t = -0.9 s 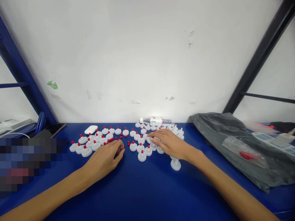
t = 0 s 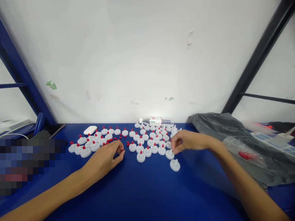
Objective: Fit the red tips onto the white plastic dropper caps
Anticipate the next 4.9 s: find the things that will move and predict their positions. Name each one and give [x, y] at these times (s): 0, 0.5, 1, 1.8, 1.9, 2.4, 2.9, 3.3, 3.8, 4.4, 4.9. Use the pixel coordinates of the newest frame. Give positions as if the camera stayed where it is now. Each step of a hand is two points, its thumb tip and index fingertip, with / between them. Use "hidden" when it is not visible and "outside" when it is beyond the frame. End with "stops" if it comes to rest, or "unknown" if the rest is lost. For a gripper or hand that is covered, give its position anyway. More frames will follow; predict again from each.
white plastic dropper cap: [170, 154] [170, 153] [148, 152] [140, 157] [140, 158] [136, 164] [136, 156] [170, 129] hidden hidden hidden
white plastic dropper cap: [175, 165] [175, 165] [175, 165] [175, 165] [175, 165] [175, 165] [175, 165] [175, 165] [175, 165] [175, 165] [148, 154]
small red tip: hidden hidden [129, 155] [131, 157] [130, 157] [149, 144] [164, 134] [173, 127] hidden hidden hidden
small red tip: hidden hidden hidden hidden hidden hidden hidden [128, 144] [128, 144] [131, 149] [134, 155]
left hand: [122, 152]/[122, 153] [123, 152]/[122, 153] [130, 158]/[129, 157] [132, 159]/[134, 155] [131, 159]/[133, 159] [127, 164]/[124, 177] [126, 155]/[127, 166] [124, 150]/[128, 142] [125, 150]/[128, 145] [124, 150]/[125, 151] [134, 154]/[134, 156]
right hand: [176, 155]/[176, 152] [171, 151]/[171, 150] [149, 157]/[147, 150] [137, 168]/[137, 153] [137, 168]/[138, 156] [134, 171]/[131, 165] [135, 161]/[130, 152] [171, 130]/[173, 130] [176, 133]/[177, 133] [167, 126]/[167, 126] [139, 169]/[146, 153]

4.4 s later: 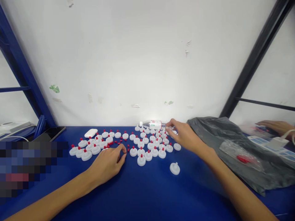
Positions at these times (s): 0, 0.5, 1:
white plastic dropper cap: [175, 168] [149, 157] [145, 161]
small red tip: [132, 152] [135, 158] [136, 162]
left hand: [125, 154]/[125, 154] [135, 157]/[135, 159] [137, 163]/[138, 163]
right hand: [167, 130]/[167, 129] [140, 172]/[147, 157] [137, 179]/[144, 163]

